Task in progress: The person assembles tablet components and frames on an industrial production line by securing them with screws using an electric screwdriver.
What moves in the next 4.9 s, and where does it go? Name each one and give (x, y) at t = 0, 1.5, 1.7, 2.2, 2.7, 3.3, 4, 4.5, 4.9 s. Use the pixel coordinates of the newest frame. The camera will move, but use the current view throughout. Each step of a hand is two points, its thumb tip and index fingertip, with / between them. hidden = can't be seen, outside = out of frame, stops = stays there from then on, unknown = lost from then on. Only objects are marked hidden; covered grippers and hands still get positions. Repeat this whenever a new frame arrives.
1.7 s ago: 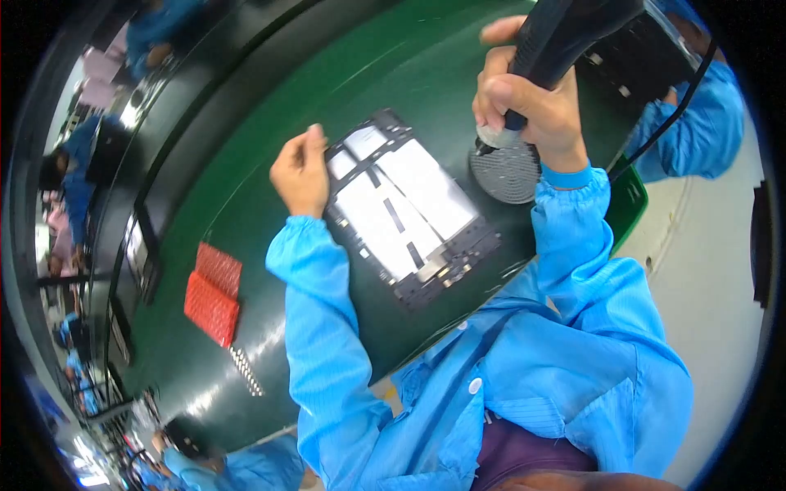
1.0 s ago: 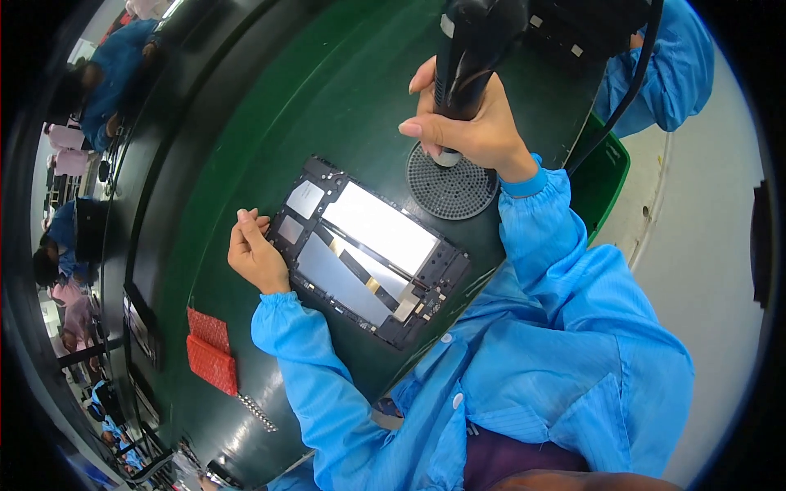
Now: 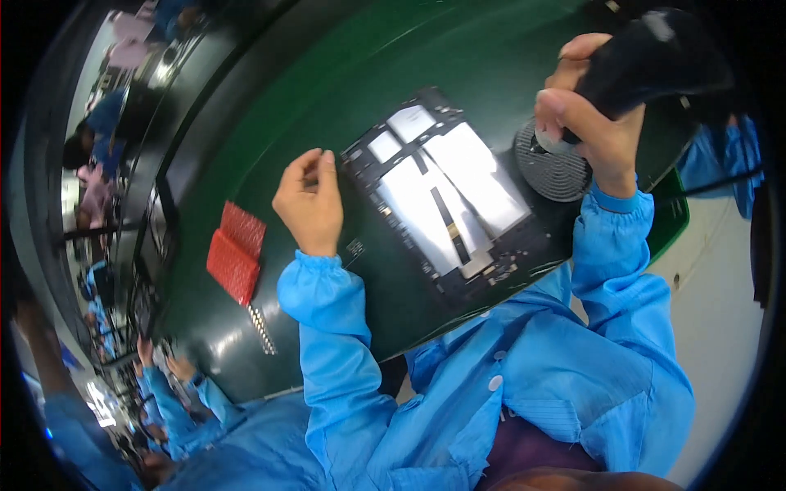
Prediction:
black electric screwdriver: (632, 74) (370, 96) (434, 109) (469, 116) (465, 119) (468, 120) (489, 129) (639, 27) (586, 39)
black tablet frame with silver panels: (445, 199) (415, 190) (318, 98) (222, 98) stops
black tablet frame with silver panels: hidden hidden hidden hidden hidden hidden hidden (343, 233) (459, 201)
left hand: (328, 157)/(322, 156) (460, 270)/(453, 244) (354, 164)/(341, 141) unknown
right hand: (536, 101)/(544, 50) (322, 174)/(324, 130) (374, 176)/(382, 135) (420, 162)/(431, 126) (423, 164)/(434, 130) (425, 167)/(435, 136) (441, 176)/(449, 142) (559, 44)/(568, 11) (523, 66)/(536, 36)

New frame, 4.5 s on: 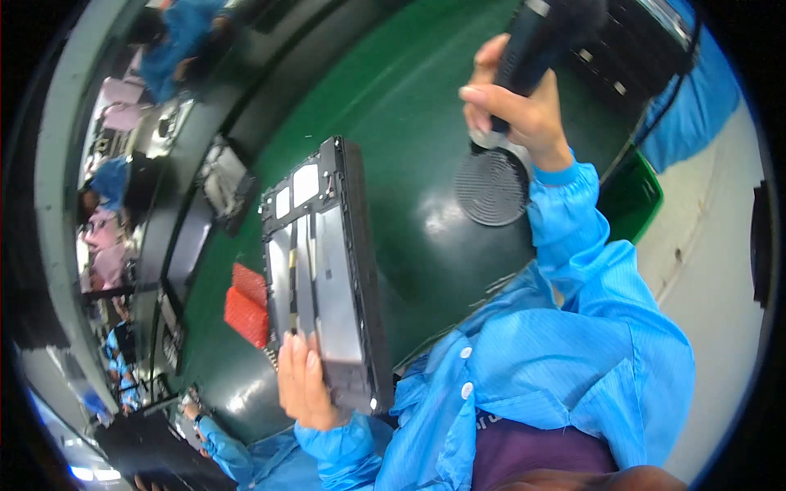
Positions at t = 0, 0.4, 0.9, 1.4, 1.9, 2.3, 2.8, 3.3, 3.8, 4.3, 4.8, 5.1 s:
black electric screwdriver: (536, 49) (500, 74) (471, 75) (470, 77) (478, 119) (456, 129) (420, 157) (371, 153) (344, 158) (335, 164) (340, 164) (333, 166)
black tablet frame with silver panels: (322, 270) (416, 236) (419, 212) (417, 206) (383, 250) stops
left hand: (321, 361)/(308, 350) (457, 321)/(435, 283) (466, 299)/(451, 276) (474, 286)/(461, 268) (350, 298)/(335, 288) (354, 294)/(343, 283) (358, 283)/(352, 284) (350, 253)/(349, 241) (372, 228)/(372, 225) (371, 225)/(366, 223) (370, 226)/(367, 221) (368, 225)/(359, 215)
right hand: (464, 96)/(471, 60) (449, 117)/(457, 87) (433, 120)/(439, 93) (430, 122)/(436, 95) (436, 148)/(428, 105) (391, 193)/(386, 149) (376, 205)/(368, 156) (326, 226)/(318, 186) (314, 225)/(304, 190) stops

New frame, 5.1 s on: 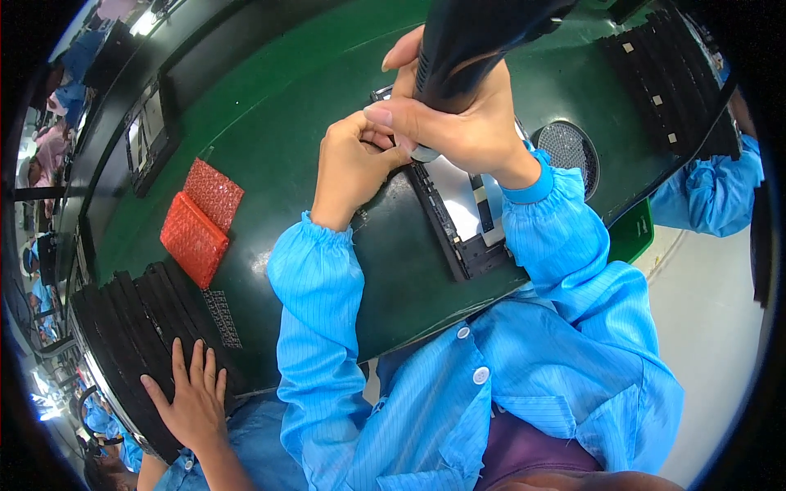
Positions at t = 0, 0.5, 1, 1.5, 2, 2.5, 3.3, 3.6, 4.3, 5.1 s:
black electric screwdriver: (473, 47) (451, 47) (494, 36) (625, 86) (599, 66) (640, 73) (441, 50) (444, 46) (436, 50) (530, 111)
black tablet frame with silver panels: (457, 190) (457, 190) (457, 190) (487, 163) (485, 165) (476, 175) (454, 202) (454, 202) (275, 21) (275, 21)
left hand: (407, 152)/(401, 136) (407, 151)/(399, 134) (406, 156)/(380, 128) (369, 125)/(354, 94) (374, 124)/(358, 96) (371, 137)/(363, 119) (382, 130)/(376, 119) (381, 130)/(376, 117) (468, 283)/(467, 268) (257, 126)/(225, 102)
right hand: (381, 110)/(392, 62) (374, 116)/(384, 72) (411, 107)/(430, 52) (566, 90)/(583, 69) (546, 87)/(560, 67) (560, 65)/(572, 43) (361, 133)/(368, 85) (362, 131)/(370, 83) (354, 129)/(370, 103) (454, 156)/(469, 112)

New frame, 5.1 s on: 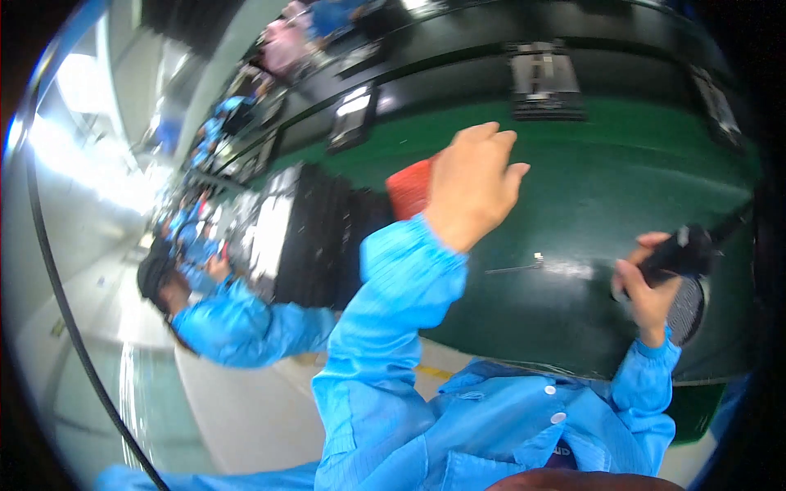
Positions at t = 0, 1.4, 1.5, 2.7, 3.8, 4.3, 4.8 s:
black electric screwdriver: (675, 255) (750, 266) (749, 265) (740, 242) (730, 261) (703, 217) (663, 192)
thin circuit board strip remnant: (536, 261) (536, 261) (536, 261) (521, 276) hidden hidden hidden
left hand: (518, 168)/(504, 137) (564, 290)/(557, 283) (557, 292)/(546, 283) (517, 280)/(517, 265) (550, 259)/(558, 246) (572, 243)/(575, 241) (578, 245)/(580, 242)
right hand: (618, 262)/(641, 237) (718, 257)/(733, 242) (717, 256)/(732, 241) (706, 237)/(719, 227) (671, 253)/(691, 228) (618, 225)/(646, 193) (585, 212)/(608, 179)

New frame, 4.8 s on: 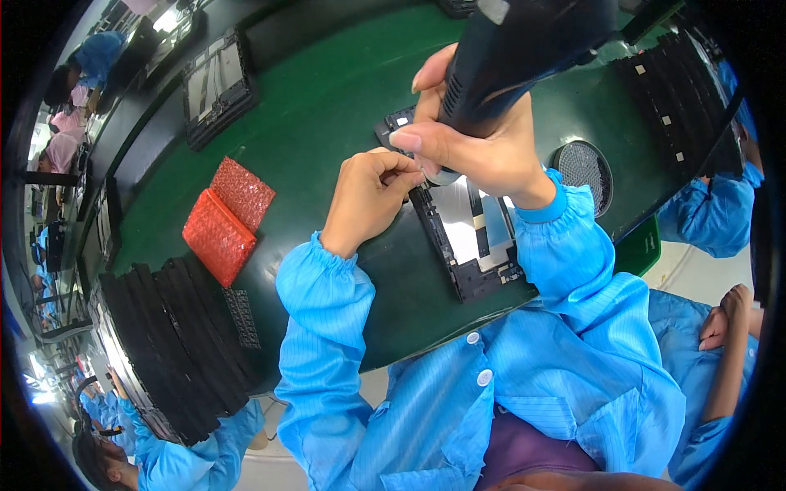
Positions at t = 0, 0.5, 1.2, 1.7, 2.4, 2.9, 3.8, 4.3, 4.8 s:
black electric screwdriver: (510, 61) (478, 62) (458, 62) (439, 73) (635, 94) (591, 80) (542, 65) (487, 55) (461, 62)
thin circuit board strip remnant: hidden hidden hidden hidden (337, 259) (332, 277) hidden hidden hidden
left hand: (413, 178)/(415, 173) (411, 174)/(409, 165) (410, 175)/(405, 164) (395, 160)/(383, 128) (345, 269)/(339, 229) (322, 291)/(323, 265) (641, 239)/(642, 235) (478, 288)/(470, 249) (482, 288)/(470, 249)
right hand: (402, 138)/(417, 79) (387, 133)/(400, 83) (380, 138)/(392, 91) (364, 164)/(380, 119) (580, 104)/(594, 84) (555, 104)/(565, 85) (738, 272)/(729, 278) (395, 151)/(398, 82) (383, 142)/(386, 90)

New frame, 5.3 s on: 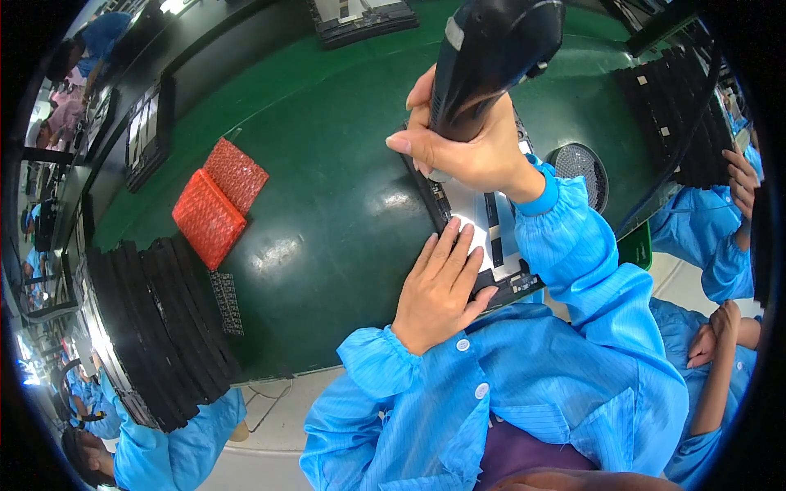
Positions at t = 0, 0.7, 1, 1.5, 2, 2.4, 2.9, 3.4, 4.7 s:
black electric screwdriver: (485, 68) (625, 202) (623, 199) (624, 160) (635, 166) (676, 182) (685, 203) (706, 166) (647, 93)
black tablet frame with silver panels: (479, 221) (479, 221) (396, 208) (200, 75) stops
black tablet frame with silver panels: (362, 17) (362, 17) (362, 17) (362, 17) (329, 21) (448, 110) (463, 118) stops
strip of small circuit boards: (226, 303) (226, 303) (226, 303) (226, 303) (226, 303) (226, 303) (242, 298) (383, 232) (380, 246)
left hand: (489, 291)/(480, 251) (442, 286)/(376, 244) (391, 292)/(331, 261) (170, 103)/(152, 109) (325, 56)/(334, 26) (471, 209)/(464, 169) (239, 299)/(220, 299) (373, 240)/(355, 221) (324, 188)/(325, 167)
right hand: (399, 143)/(410, 98) (605, 257)/(579, 212) (582, 278)/(556, 249) (567, 249)/(558, 185) (590, 242)/(579, 183) (644, 248)/(655, 190) (651, 272)/(655, 232) (659, 222)/(655, 120) (613, 103)/(617, 80)

